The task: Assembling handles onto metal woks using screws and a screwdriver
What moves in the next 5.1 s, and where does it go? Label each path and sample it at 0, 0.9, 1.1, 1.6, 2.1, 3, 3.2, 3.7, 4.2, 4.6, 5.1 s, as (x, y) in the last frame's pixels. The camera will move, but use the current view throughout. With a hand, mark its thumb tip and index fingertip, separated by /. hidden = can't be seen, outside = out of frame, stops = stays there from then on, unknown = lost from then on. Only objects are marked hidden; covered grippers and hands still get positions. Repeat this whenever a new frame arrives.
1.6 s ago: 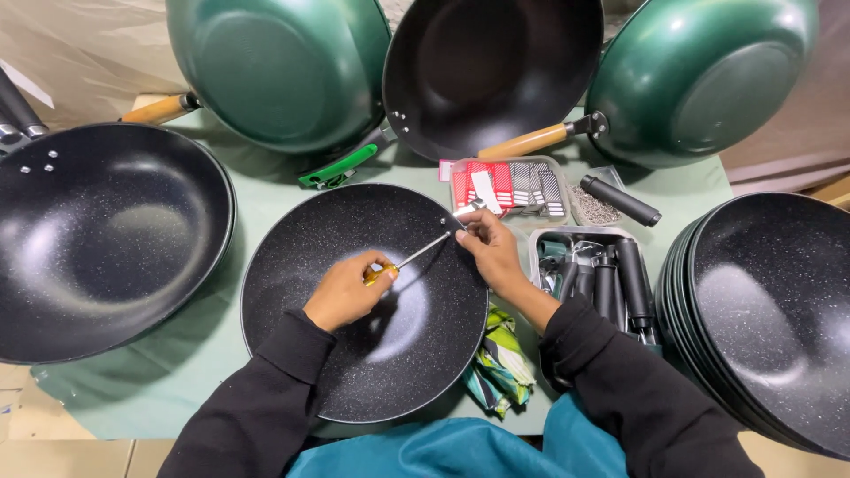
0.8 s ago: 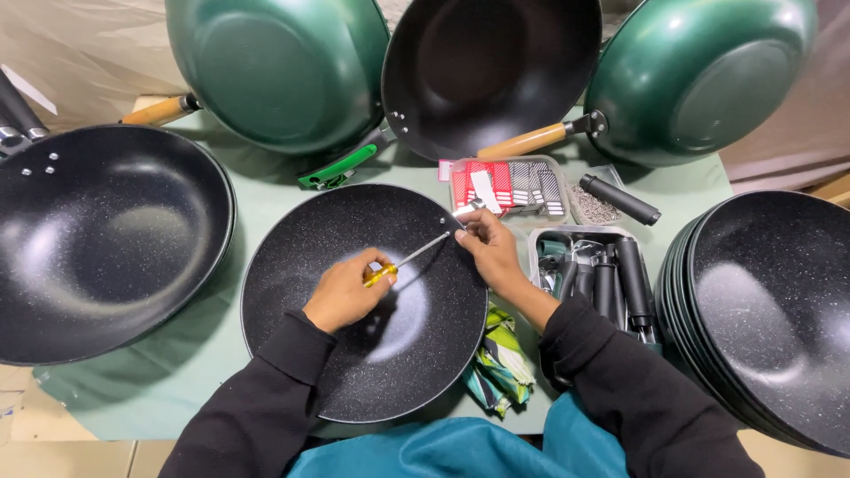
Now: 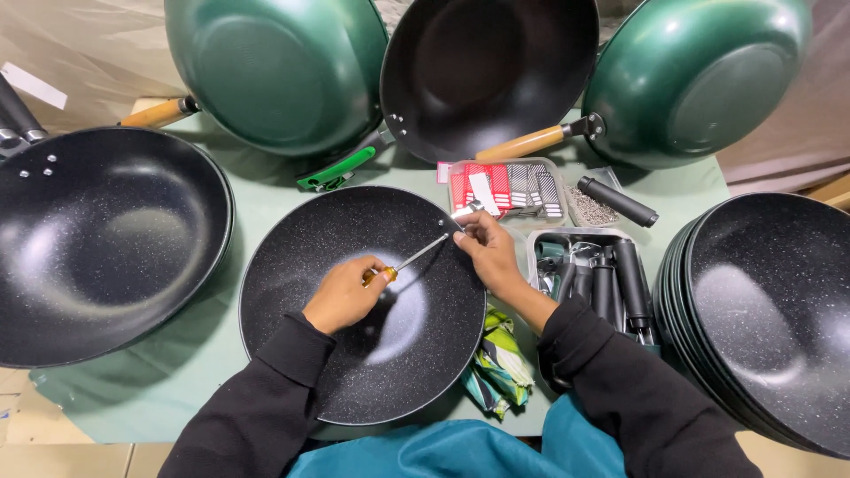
left hand: (386, 277)/(386, 278) (391, 287)/(388, 269) (386, 280)/(385, 268) (394, 287)/(397, 277) (397, 288)/(399, 276) (396, 288)/(397, 281) (394, 281)/(397, 281) (396, 292)/(398, 279) (393, 289)/(399, 276) (393, 284)/(395, 276) (391, 281)/(397, 280)
right hand: (455, 236)/(455, 221) (454, 235)/(456, 220) (455, 239)/(458, 217) (471, 236)/(469, 219) (465, 240)/(469, 226) (459, 243)/(467, 233) (460, 243)/(469, 233) (459, 242)/(470, 232) (458, 243)/(470, 232) stops

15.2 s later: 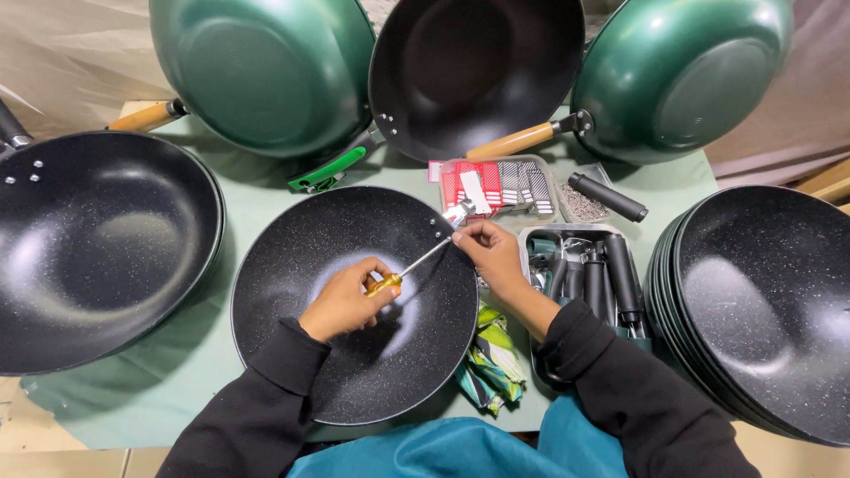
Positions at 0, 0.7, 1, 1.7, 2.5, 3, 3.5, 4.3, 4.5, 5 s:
left hand: (390, 292)/(388, 282) (378, 277)/(389, 281) (389, 295)/(392, 281) (396, 284)/(393, 283) (392, 290)/(396, 281) (392, 291)/(400, 286) (388, 290)/(398, 283) (391, 286)/(394, 275) (396, 290)/(393, 273) (399, 294)/(397, 278)

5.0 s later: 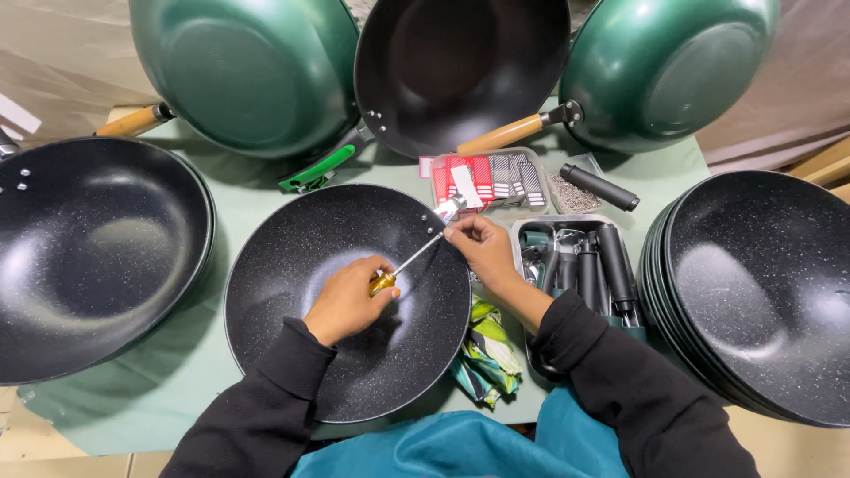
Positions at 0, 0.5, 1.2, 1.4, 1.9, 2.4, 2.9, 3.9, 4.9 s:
yellow-handled screwdriver: (401, 267) (404, 264) (468, 216) (577, 200) (611, 265) (586, 262) (584, 284) stops
black speckled wok with metal bracket: (347, 304) (350, 303) (365, 289) (365, 289) (365, 289) (365, 289) (365, 289) (352, 305) (352, 295)
left hand: (392, 293)/(390, 277) (393, 291)/(391, 274) (450, 242)/(456, 230) (564, 237)/(550, 209) (601, 275)/(598, 262) (591, 289)/(579, 270) (351, 300)/(351, 279) (247, 307)/(256, 288) (482, 278)/(480, 258)
right hand: (443, 233)/(448, 230) (444, 233)/(449, 231) (484, 199)/(474, 204) (553, 186)/(542, 177) (596, 236)/(596, 232) (580, 240)/(586, 246) (520, 211)/(519, 205) (483, 245)/(477, 241) (497, 259)/(491, 255)

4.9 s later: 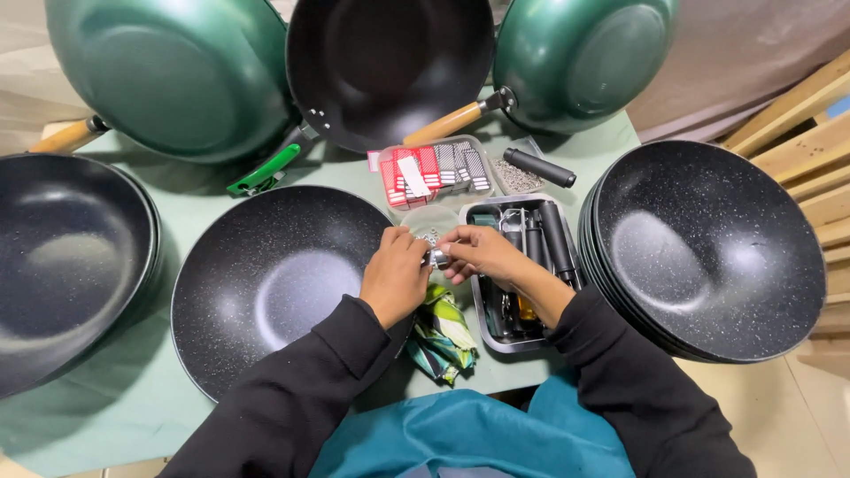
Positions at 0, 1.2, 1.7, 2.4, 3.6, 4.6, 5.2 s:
black cylindrical wok handle: (539, 167) (539, 167) (539, 167) (545, 157) (527, 146) (435, 210) (421, 226)
left hand: (429, 268)/(425, 249) (439, 272)/(435, 250) (442, 268)/(437, 252) (532, 210)/(532, 195) (522, 143)/(515, 153) (440, 223)/(436, 199) (419, 182)/(419, 183)
right hand: (443, 248)/(439, 245) (448, 258)/(442, 254) (543, 195)/(540, 188) (562, 159)/(561, 151) (550, 174)/(560, 156) (440, 235)/(429, 201) (421, 193)/(420, 191)

